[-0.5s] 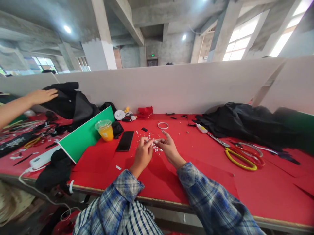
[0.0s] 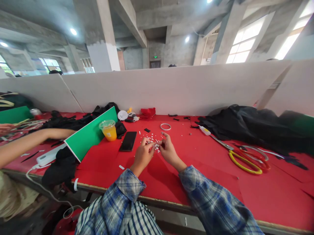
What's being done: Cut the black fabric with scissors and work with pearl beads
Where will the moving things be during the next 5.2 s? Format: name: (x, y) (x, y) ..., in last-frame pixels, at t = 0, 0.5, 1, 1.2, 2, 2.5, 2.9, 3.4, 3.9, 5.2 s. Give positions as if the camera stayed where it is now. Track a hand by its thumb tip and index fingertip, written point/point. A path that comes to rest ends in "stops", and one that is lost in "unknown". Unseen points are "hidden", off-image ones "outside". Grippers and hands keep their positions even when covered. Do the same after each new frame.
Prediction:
small white bead piece: (156, 146) (153, 145) (152, 143) (155, 144) (155, 144) (154, 144) (157, 142) (157, 148) (155, 152) (152, 148)
left hand: (154, 146)/(157, 144) (153, 144)/(153, 146) (152, 142)/(154, 147) (154, 142)/(154, 144) (155, 143)/(155, 145) (153, 142)/(155, 147) (152, 146)/(152, 147) (155, 152)/(156, 152) (153, 152)/(154, 154) (148, 151)/(153, 151)
right hand: (157, 145)/(161, 135) (155, 146)/(159, 136) (156, 143)/(163, 130) (156, 144)/(162, 131) (156, 144)/(162, 135) (155, 145)/(158, 137) (157, 141)/(162, 133) (156, 148)/(156, 141) (153, 151)/(153, 141) (153, 149)/(150, 138)

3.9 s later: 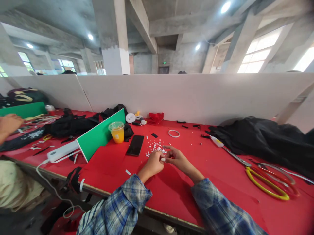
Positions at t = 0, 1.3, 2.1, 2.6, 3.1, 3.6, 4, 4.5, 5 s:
small white bead piece: (163, 159) (160, 154) (163, 153) (173, 146) (175, 145) (177, 142) (173, 146) (169, 148) (172, 144)
left hand: (161, 159)/(163, 161) (155, 157)/(160, 158) (160, 154)/(161, 157) (157, 147)/(159, 149) (156, 143)/(158, 145) (152, 142)/(152, 148) (153, 146)/(152, 146) (157, 142)/(158, 141) (158, 141)/(155, 144)
right hand: (162, 158)/(161, 147) (161, 156)/(158, 143) (163, 152)/(163, 146) (171, 147)/(172, 144) (173, 147)/(173, 143) (176, 150)/(176, 141) (172, 146)/(172, 149) (169, 148)/(169, 151) (171, 145)/(168, 149)

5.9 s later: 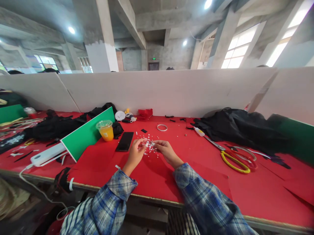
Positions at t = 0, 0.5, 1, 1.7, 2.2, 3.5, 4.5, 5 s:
small white bead piece: (153, 144) (150, 147) (148, 150) (150, 147) (150, 146) (150, 145) (149, 146) (154, 142)
left hand: (146, 145)/(146, 141) (142, 148)/(146, 144) (144, 151)/(146, 152) (146, 148)/(146, 150) (148, 145)/(147, 148) (147, 145)/(150, 144) (148, 145)/(148, 148) (146, 139)/(149, 145)
right hand: (153, 145)/(151, 144) (152, 149)/(150, 149) (152, 150)/(149, 154) (150, 148)/(149, 150) (150, 147)/(150, 148) (151, 146)/(150, 148) (150, 147)/(150, 149) (153, 144)/(153, 145)

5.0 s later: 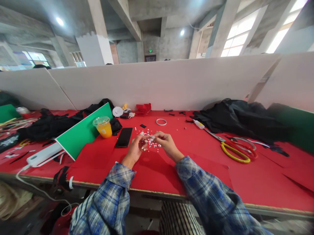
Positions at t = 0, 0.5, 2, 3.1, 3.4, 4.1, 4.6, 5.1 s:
left hand: (145, 134)/(148, 140) (150, 138)/(147, 142) (141, 129)/(144, 135) (148, 138)/(144, 131) (149, 139)/(143, 130) (148, 144)/(146, 134) (149, 138)/(143, 132) (148, 137)/(142, 133)
right hand: (153, 138)/(152, 140) (150, 141)/(150, 144) (153, 136)/(153, 140) (150, 141)/(150, 142) (152, 138)/(151, 141) (152, 142)/(149, 146) (151, 138)/(152, 141) (151, 138)/(152, 141)

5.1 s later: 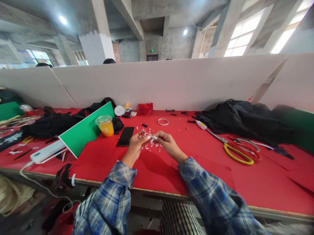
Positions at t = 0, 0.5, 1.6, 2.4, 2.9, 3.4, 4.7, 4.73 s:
left hand: (150, 136)/(144, 132) (145, 133)/(146, 132) (154, 138)/(145, 136) (146, 140)/(141, 136) (144, 137)/(138, 132) (147, 141)/(141, 130) stops
right hand: (153, 137)/(154, 141) (155, 135)/(154, 137) (152, 140)/(154, 143) (149, 140)/(152, 144) (152, 137)/(153, 141) (152, 137)/(152, 140) (148, 141)/(150, 145) (148, 141)/(150, 145)

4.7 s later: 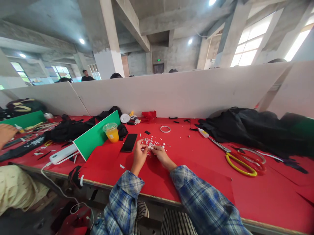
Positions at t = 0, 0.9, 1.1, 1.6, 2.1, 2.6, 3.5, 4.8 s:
small white bead piece: (151, 148) (157, 142) (157, 142) (161, 138) (167, 135) (163, 138) (164, 137) hidden
left hand: (148, 146)/(144, 141) (144, 143)/(140, 141) (144, 145)/(140, 140) (147, 146)/(145, 137) (149, 143)/(145, 134) (147, 142)/(144, 134) (146, 139)/(148, 137) (120, 135)/(110, 132)
right hand: (148, 148)/(150, 152) (156, 141)/(154, 146) (156, 140)/(154, 145) (161, 136)/(162, 141) (166, 134)/(166, 139) (163, 137)/(162, 140) stops

